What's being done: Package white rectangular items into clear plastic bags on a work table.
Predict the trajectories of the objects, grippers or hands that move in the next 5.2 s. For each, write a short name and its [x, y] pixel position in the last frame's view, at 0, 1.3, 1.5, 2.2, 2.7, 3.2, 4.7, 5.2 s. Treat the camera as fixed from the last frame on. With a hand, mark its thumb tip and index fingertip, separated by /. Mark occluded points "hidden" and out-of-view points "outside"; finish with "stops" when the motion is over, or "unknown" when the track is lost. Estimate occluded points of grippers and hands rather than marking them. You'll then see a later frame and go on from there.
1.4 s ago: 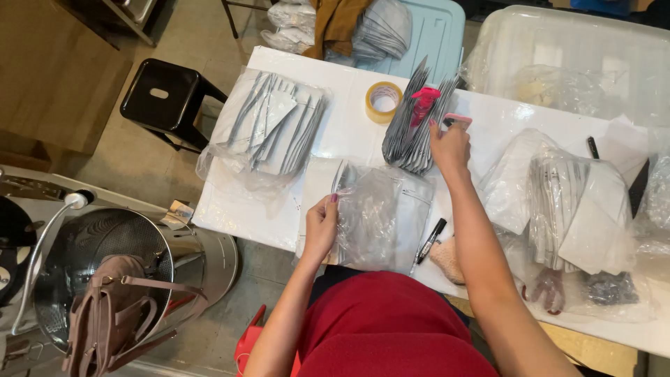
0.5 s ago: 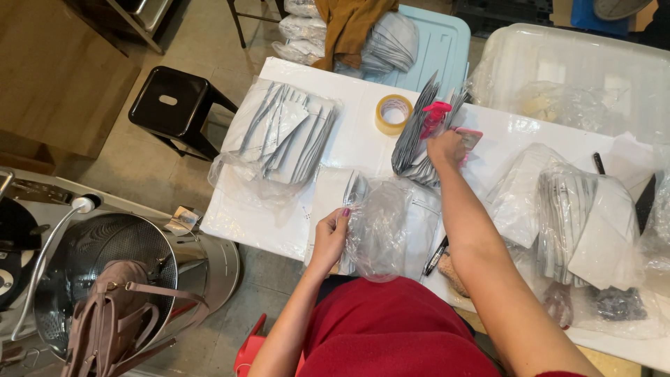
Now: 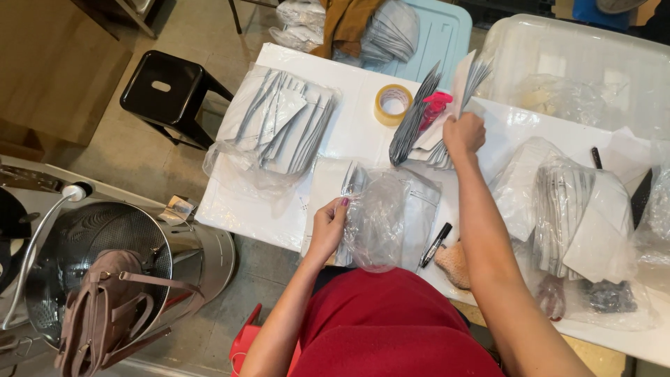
stack of white pouches: [450, 113] [389, 225] [387, 229] [402, 242] [389, 245] [385, 245] [360, 224] [359, 229]
clear plastic bag of white pouches: [358, 215] [342, 215] [342, 216] [349, 215] [344, 213] [341, 210] [351, 218] [344, 214]
left hand: [345, 204]/[355, 207] [362, 218]/[360, 204] [359, 217]/[362, 203] [341, 194]/[341, 205] [339, 200]/[343, 211] [333, 204]/[342, 218] [378, 234]/[380, 221] [338, 256]/[335, 235]
right hand: [454, 118]/[457, 122] [393, 228]/[388, 219] [382, 219]/[379, 213] [396, 232]/[387, 218] [374, 234]/[369, 226] [365, 229]/[360, 221] [357, 199]/[358, 206] [357, 204]/[357, 205]

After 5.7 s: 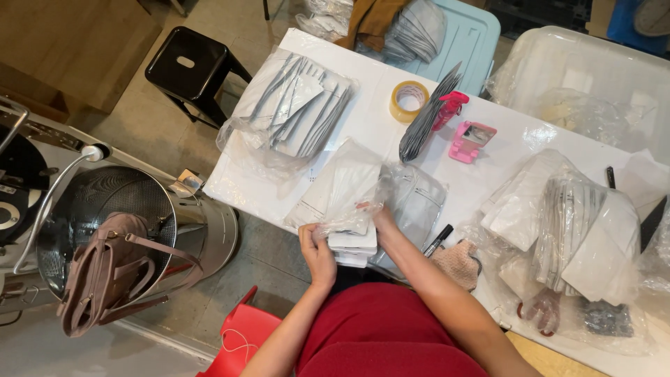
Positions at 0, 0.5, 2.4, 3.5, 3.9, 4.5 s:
stack of white pouches: [353, 209] [346, 208] [342, 197] [324, 179] hidden hidden
clear plastic bag of white pouches: [340, 196] [339, 192] [345, 194] [324, 181] [339, 174] [341, 174]
left hand: [320, 234]/[322, 230] [309, 223]/[317, 227] [369, 236]/[377, 235] [305, 208]/[309, 233] [308, 189]/[311, 217] [306, 186]/[320, 196]
right hand: [360, 201]/[357, 203] [338, 232]/[343, 228] [341, 201]/[343, 212] [285, 200]/[288, 167] [317, 186]/[320, 147] [401, 114]/[437, 118]

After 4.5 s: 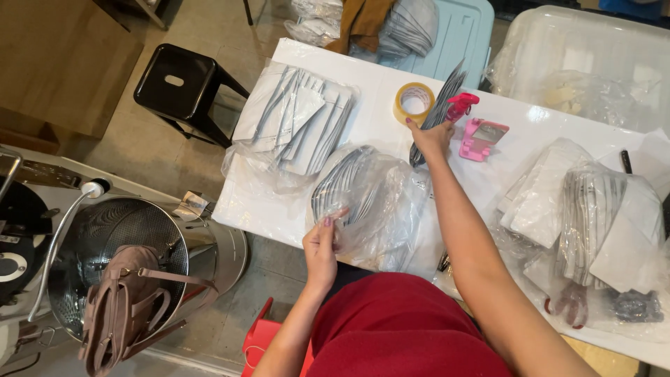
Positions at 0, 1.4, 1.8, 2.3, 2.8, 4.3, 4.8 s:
stack of white pouches: [435, 115] [437, 92] [420, 86] [426, 252] [418, 252] [409, 230] [399, 224]
clear plastic bag of white pouches: [364, 201] [362, 199] [361, 202] [352, 195] [359, 204] [383, 217] [386, 215]
left hand: [329, 219]/[344, 227] [314, 217]/[328, 212] [310, 217]/[326, 213] [329, 224]/[349, 202] [386, 241]/[395, 213] [402, 290]/[410, 278] [433, 292]/[440, 282]
right hand: [410, 122]/[447, 122] [422, 138]/[440, 107] [428, 143]/[444, 102] [474, 294]/[445, 256] [452, 278]/[428, 237] [404, 241]/[411, 226] [394, 217]/[391, 219]

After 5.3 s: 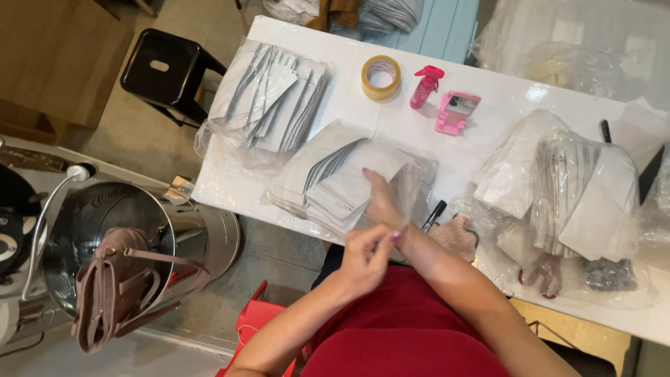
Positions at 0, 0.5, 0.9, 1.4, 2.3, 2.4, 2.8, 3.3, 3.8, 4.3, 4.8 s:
stack of white pouches: [356, 186] [511, 194] [515, 192] [516, 192] hidden hidden hidden hidden hidden hidden hidden
clear plastic bag of white pouches: [348, 183] [497, 197] [504, 196] [493, 187] stops
clear plastic bag of fanned white pouches: [266, 103] [266, 103] [266, 103] [266, 103] [257, 112] [261, 109] [274, 109] [268, 105] [280, 112] stops
loose bundle of white pouches: hidden hidden hidden hidden [254, 101] [254, 101] [265, 96] [262, 95] [271, 104] [262, 101] [252, 93]
left hand: [395, 234]/[400, 249] [555, 343]/[569, 341] [517, 264]/[531, 249] [263, 158]/[237, 163] [263, 157]/[263, 148] [259, 159]/[254, 146] [252, 135]/[234, 123] [248, 154]/[255, 156] [226, 118]/[217, 114] [247, 92]/[239, 103] [246, 97]/[248, 104]
right hand: [364, 165]/[380, 171] [520, 189]/[510, 176] [536, 192]/[533, 180] [614, 200]/[631, 197] [251, 119]/[268, 104] [250, 118]/[273, 98] [260, 114]/[287, 109] [259, 120]/[283, 109] [271, 128]/[306, 107] [257, 100]/[290, 103] [243, 95]/[281, 97]

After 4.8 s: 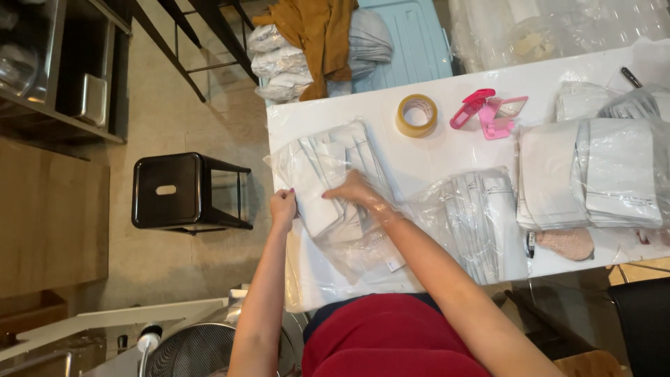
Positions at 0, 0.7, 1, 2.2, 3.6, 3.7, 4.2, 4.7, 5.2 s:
clear plastic bag of fanned white pouches: [330, 186] [332, 186] [327, 188] [334, 193] [312, 185] stops
loose bundle of white pouches: [322, 188] [324, 186] [323, 197] [361, 242] [352, 235] [351, 237] [342, 233] [351, 239] [350, 242]
left hand: [291, 189]/[293, 194] [292, 184]/[295, 189] [284, 184]/[285, 186] [297, 200]/[302, 197] [338, 228]/[335, 222] [347, 233]/[339, 220] [352, 238]/[312, 205] [359, 250]/[319, 213] [349, 251]/[309, 220]
right hand: [318, 195]/[343, 179] [301, 184]/[320, 173] [320, 201]/[331, 189] [366, 229]/[361, 221] [364, 217]/[378, 208] [349, 218]/[377, 206] [346, 210]/[356, 203] [370, 204]/[360, 206] [373, 205]/[363, 203]

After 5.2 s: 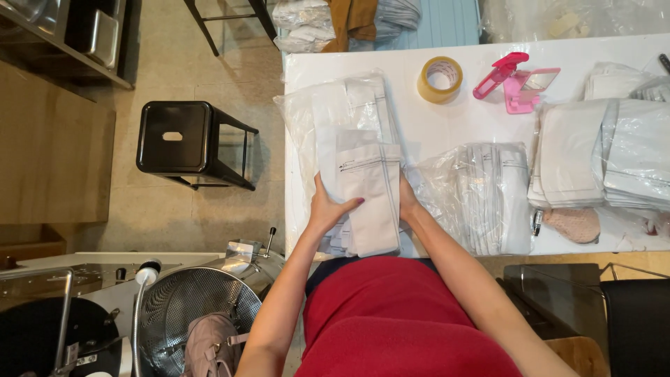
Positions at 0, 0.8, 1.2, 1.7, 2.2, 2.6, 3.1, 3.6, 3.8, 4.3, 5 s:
left hand: [366, 198]/[327, 166] [352, 193]/[329, 206] [339, 187]/[326, 198] [343, 192]/[327, 193] [354, 192]/[333, 188] [356, 191]/[349, 183] [335, 178]/[344, 175] [357, 195]/[351, 177] [373, 199]/[363, 181] [355, 181]/[346, 176] [384, 191]/[344, 168]
right hand: [391, 163]/[381, 160] [408, 178]/[386, 181] [388, 204]/[383, 188] [392, 195]/[384, 186] [364, 198]/[384, 190] [361, 180]/[370, 175] [389, 179]/[379, 177] [387, 182]/[377, 181] [388, 181]/[374, 181] [369, 178]/[365, 174] [380, 185]/[379, 182]

